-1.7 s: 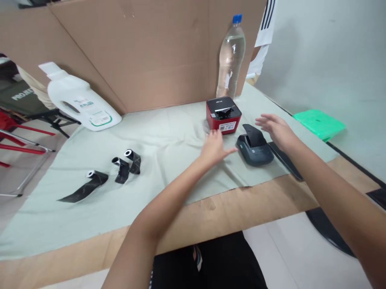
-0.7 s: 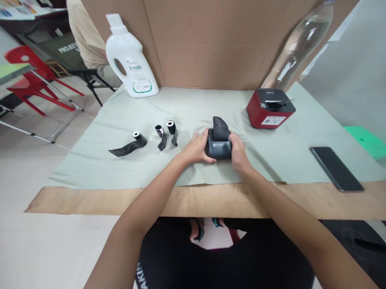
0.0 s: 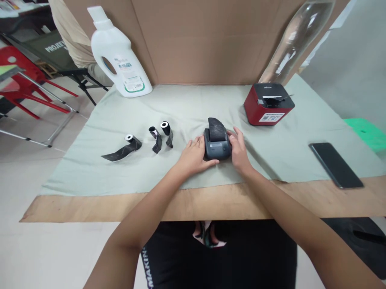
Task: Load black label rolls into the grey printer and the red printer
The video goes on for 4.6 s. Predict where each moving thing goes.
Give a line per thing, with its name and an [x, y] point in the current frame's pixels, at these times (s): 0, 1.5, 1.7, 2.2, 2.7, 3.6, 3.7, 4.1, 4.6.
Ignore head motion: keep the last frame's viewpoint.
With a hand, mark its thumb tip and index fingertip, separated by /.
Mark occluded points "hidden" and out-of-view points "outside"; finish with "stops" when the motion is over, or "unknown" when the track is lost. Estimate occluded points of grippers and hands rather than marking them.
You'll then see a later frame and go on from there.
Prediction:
left hand: [218, 162]/[206, 136] [217, 161]/[205, 138] [217, 161]/[206, 137] [213, 162]/[204, 139] [215, 158]/[206, 138] [217, 156]/[212, 132] [217, 157]/[214, 135] [214, 156]/[223, 147] [216, 157]/[209, 131]
right hand: [228, 134]/[231, 126] [227, 136]/[227, 130] [228, 135]/[227, 130] [227, 136]/[227, 127] [234, 137]/[229, 134] [227, 129]/[220, 121] [227, 129]/[217, 126] [223, 129]/[221, 135] [224, 136]/[220, 131]

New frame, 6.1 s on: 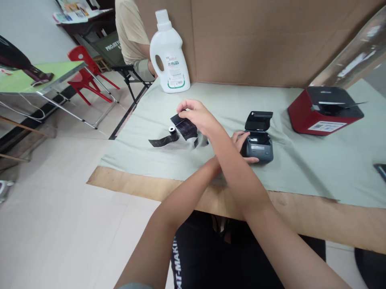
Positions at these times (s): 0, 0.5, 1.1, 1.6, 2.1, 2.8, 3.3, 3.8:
black label roll with white patch: [185, 119] [176, 119] [179, 127] [182, 132] stops
black label roll: [205, 126] [205, 126] [205, 126] [205, 125] [262, 119] [260, 136] [262, 140] hidden
left hand: [258, 162]/[251, 133] [259, 162]/[251, 132] [259, 161]/[251, 133] [255, 162]/[249, 132] [251, 154]/[251, 134] [252, 154]/[253, 133] [251, 147]/[257, 147] [253, 150]/[251, 125]
right hand: [177, 115]/[179, 111] [175, 114]/[177, 109] [183, 131]/[176, 133] [207, 126]/[201, 124] [268, 103]/[268, 126] [263, 129]/[258, 136] [274, 121]/[268, 117] [265, 141]/[261, 129]

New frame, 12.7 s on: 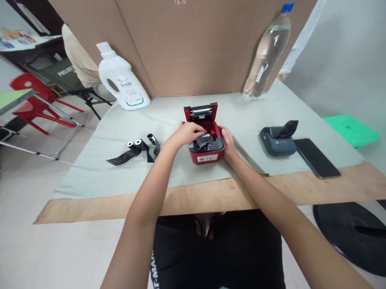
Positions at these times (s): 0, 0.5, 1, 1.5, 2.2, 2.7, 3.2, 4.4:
thin black label roll with white end: [203, 136] [202, 133] [133, 122] [137, 133] stops
black label roll with long tail: [133, 148] [133, 148] [133, 148] [133, 148] [131, 148] [149, 148] [208, 133] [203, 134]
left hand: [204, 131]/[206, 136] [202, 134]/[207, 132] [136, 125]/[131, 123] [140, 136]/[135, 135] [136, 151]/[137, 145] [152, 153]/[162, 133] [212, 138]/[210, 135] [205, 129]/[207, 133]

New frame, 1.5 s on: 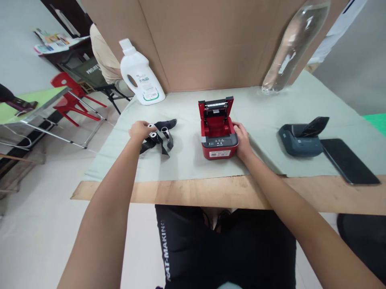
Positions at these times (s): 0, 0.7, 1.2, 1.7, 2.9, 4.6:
black label roll with long tail: [148, 142] [148, 141] [165, 141] [222, 128] [217, 129] hidden
left hand: [156, 130]/[151, 129] [152, 143]/[153, 138] [168, 146]/[177, 127] [226, 134]/[225, 131] [219, 124]/[221, 129] [201, 132]/[198, 119]
right hand: [233, 125]/[230, 124] [233, 125]/[230, 125] [233, 125]/[229, 125] [231, 125]/[228, 125] [235, 121]/[230, 120] [230, 131]/[227, 113]

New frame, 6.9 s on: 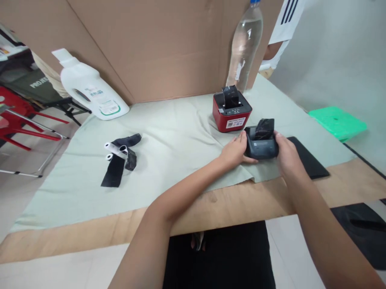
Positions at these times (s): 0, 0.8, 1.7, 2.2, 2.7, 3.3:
grey portable label printer: [262, 144] [180, 154] [183, 158] stops
left hand: [255, 163]/[247, 131] [187, 169]/[178, 144] [185, 174]/[178, 152] [184, 173]/[178, 152] [188, 176]/[178, 156] [190, 174]/[177, 155]

